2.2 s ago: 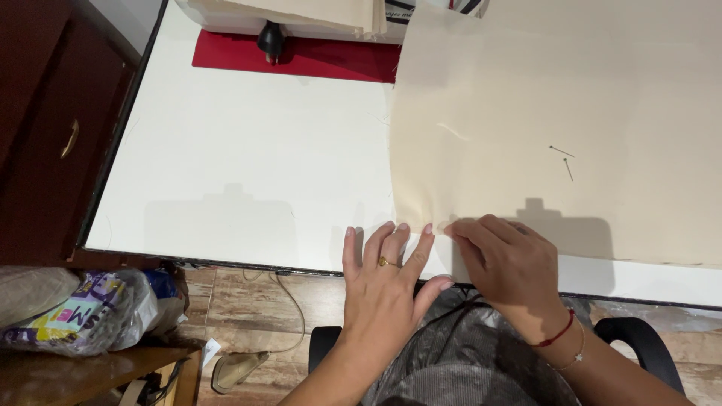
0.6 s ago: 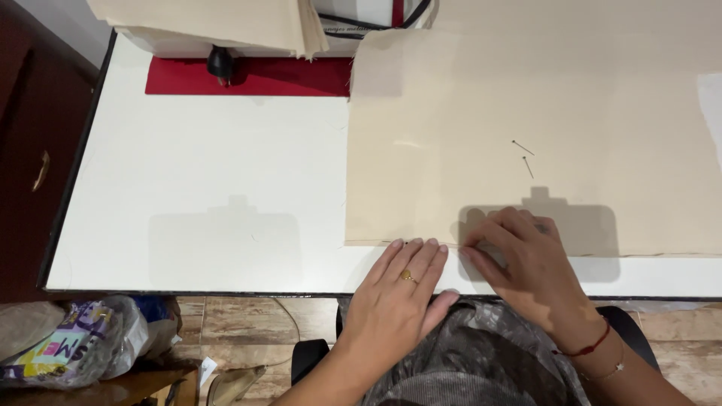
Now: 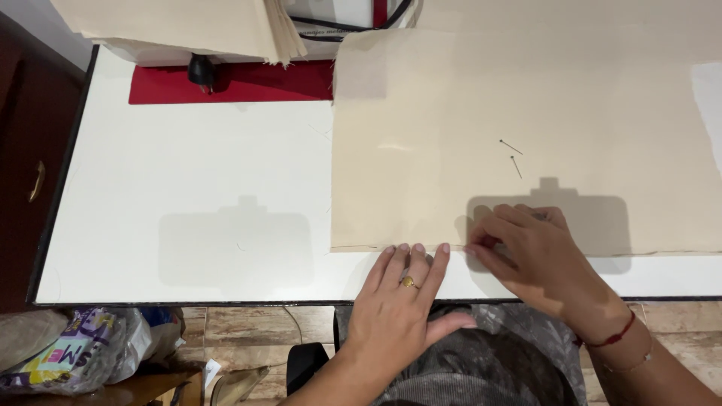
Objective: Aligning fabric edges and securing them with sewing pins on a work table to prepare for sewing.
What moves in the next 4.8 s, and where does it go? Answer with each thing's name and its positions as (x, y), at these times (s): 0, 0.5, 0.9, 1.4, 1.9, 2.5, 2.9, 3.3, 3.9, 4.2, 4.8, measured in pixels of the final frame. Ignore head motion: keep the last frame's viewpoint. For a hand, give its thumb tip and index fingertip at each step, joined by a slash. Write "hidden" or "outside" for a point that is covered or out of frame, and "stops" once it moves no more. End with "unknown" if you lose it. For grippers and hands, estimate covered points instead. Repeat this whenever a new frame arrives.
black-headed sewing pin: (511, 147) (511, 147) (511, 147) (511, 147) (511, 147) (511, 147) (511, 147) (511, 147) (547, 157) (599, 189) (594, 237)
left hand: (478, 323)/(443, 247) (487, 333)/(453, 245) (503, 322)/(478, 244) (530, 318)/(507, 246) (555, 317)/(543, 242) (582, 318)/(563, 241) (595, 324)/(583, 243) (599, 322)/(588, 242) (600, 308)/(582, 238) stops
right hand: (471, 251)/(478, 246) (498, 251)/(499, 249) (513, 253)/(525, 250) (538, 250)/(552, 254) (561, 249)/(580, 251) (589, 250)/(605, 247) (604, 246)/(610, 249) (539, 151)/(538, 151) (567, 161)/(547, 147) (608, 197)/(599, 193) (610, 244)/(604, 236)

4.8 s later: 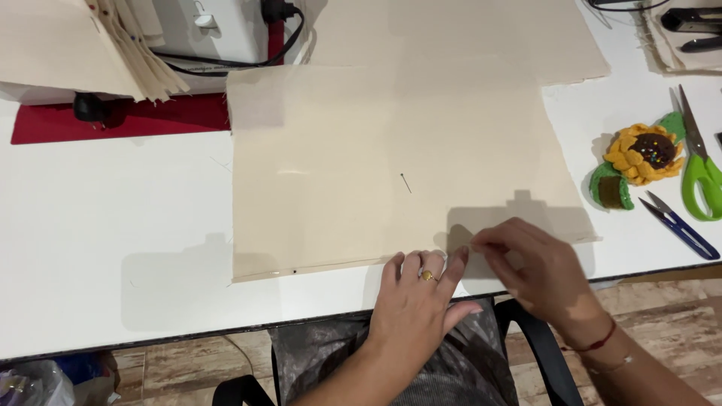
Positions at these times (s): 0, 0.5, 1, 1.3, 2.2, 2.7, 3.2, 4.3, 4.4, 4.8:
beige fabric piece with folded hem: (399, 167) (400, 166) (398, 163) (399, 164) (400, 166) (398, 167) (397, 167) (325, 173) stops
black-headed sewing pin: (470, 245) (454, 252) (452, 251) (448, 252) (439, 251) (365, 277) stops
black-headed sewing pin: (406, 183) (406, 183) (406, 183) (406, 183) (406, 183) (406, 183) (406, 183) (425, 198) (425, 205) (429, 203)
left hand: (481, 307)/(461, 246) (472, 315)/(440, 253) (461, 309)/(436, 255) (460, 316)/(436, 263) (458, 318)/(417, 313) (436, 311)/(414, 279) (388, 284)/(366, 239) (251, 285)/(238, 251) (270, 284)/(252, 249) (423, 325)/(412, 283)
right hand: (483, 250)/(476, 243) (470, 259)/(464, 248) (478, 258)/(463, 249) (478, 255)/(457, 247) (455, 245)/(450, 244) (453, 264)/(448, 252) (459, 267)/(445, 248) (431, 206)/(426, 202) (430, 223)/(423, 214) (425, 278)/(430, 271)

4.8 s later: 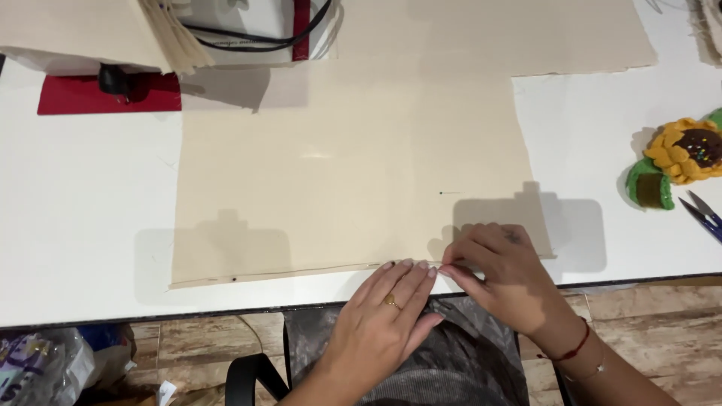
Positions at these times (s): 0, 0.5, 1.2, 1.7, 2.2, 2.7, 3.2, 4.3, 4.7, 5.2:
beige fabric piece with folded hem: (352, 158) (356, 157) (357, 157) (363, 158) (364, 158) (372, 158) (370, 159) (356, 158) stops
black-headed sewing pin: (451, 193) (451, 193) (451, 193) (451, 193) (451, 193) (451, 193) (451, 193) (529, 206) (552, 206) (545, 244)
left hand: (442, 317)/(433, 274) (454, 308)/(433, 262) (480, 318)/(460, 258) (497, 312)/(481, 257) (522, 316)/(504, 254) (551, 316)/(521, 250) (552, 305)/(546, 245) (542, 294)/(542, 242) stops
right hand: (445, 270)/(452, 263) (450, 262)/(466, 261) (496, 259)/(497, 258) (519, 256)/(522, 254) (538, 256)/(545, 251) (549, 250)/(560, 253) (555, 240)/(564, 243) (534, 211)/(528, 203) (582, 217)/(559, 200) (561, 255)/(554, 245)

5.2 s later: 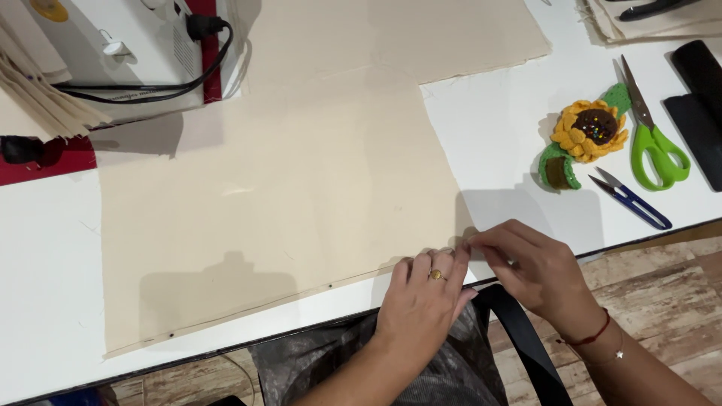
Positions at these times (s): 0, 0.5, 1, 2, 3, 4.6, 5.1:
beige fabric piece with folded hem: (271, 189) (270, 189) (270, 190) (272, 192) (283, 195) (222, 269) outside
black-headed sewing pin: (465, 242) (461, 248) (461, 249) (447, 254) (463, 256) hidden hidden
left hand: (477, 291)/(461, 243) (467, 307)/(447, 261) (465, 306)/(447, 264) (463, 312)/(445, 273) (453, 315)/(431, 286) outside outside
right hand: (481, 251)/(472, 242) (484, 255)/(458, 242) (483, 252)/(466, 246) (472, 248)/(454, 247) (483, 266)/(471, 251) unknown

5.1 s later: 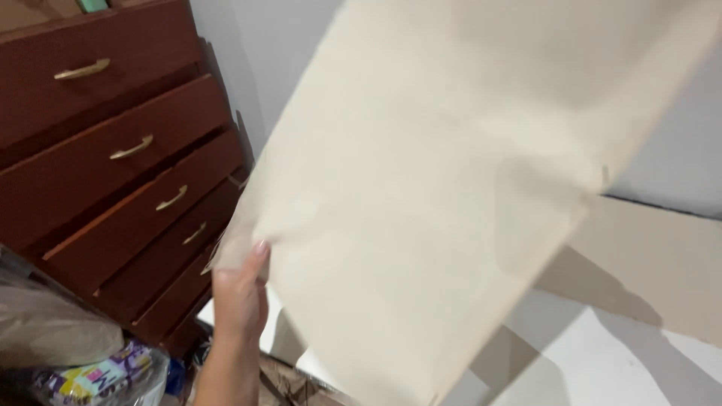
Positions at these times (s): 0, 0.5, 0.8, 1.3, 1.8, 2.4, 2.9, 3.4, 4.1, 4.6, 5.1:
beige fabric piece with folded hem: (451, 169) (416, 71) (409, 102) (412, 123) stops
beige fabric piece with raw edges: (643, 265) (643, 265) (643, 265) (643, 265) (643, 265) (704, 251) (681, 244) (656, 333) (593, 343) (578, 344) (578, 344)
left hand: (269, 239)/(266, 232) (311, 160)/(305, 151) (313, 163)/(304, 157) (331, 178)/(317, 160) (449, 246)/(463, 243) (572, 285)/(577, 283) (561, 252)/(567, 253) (479, 377)/(528, 381) (462, 362)/(479, 339) (461, 379)/(480, 337) outside/(509, 365)

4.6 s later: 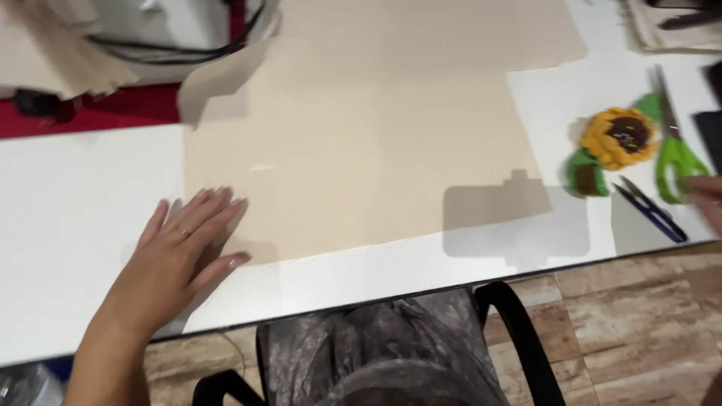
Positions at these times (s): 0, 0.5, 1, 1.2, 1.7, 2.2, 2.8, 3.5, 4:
blue thread snips: (651, 210) (674, 204) (582, 225) (579, 223) (576, 225) (548, 226) (552, 224) (551, 223) (544, 224)
left hand: (239, 262)/(243, 203) (279, 273)/(284, 217) (518, 301)/(522, 239) (536, 284)/(539, 232) (536, 283)/(541, 239) (498, 283)/(503, 236) (511, 289)/(509, 241) (512, 292)/(512, 245) (484, 297)/(485, 270)
right hand: (686, 190)/(677, 178) (693, 209)/(683, 197) (579, 233)/(579, 209) (580, 227)/(575, 210) (578, 225)/(563, 212) (554, 231)/(542, 211) (556, 235)/(546, 212) (561, 229)/(545, 210) (547, 237)/(544, 211)

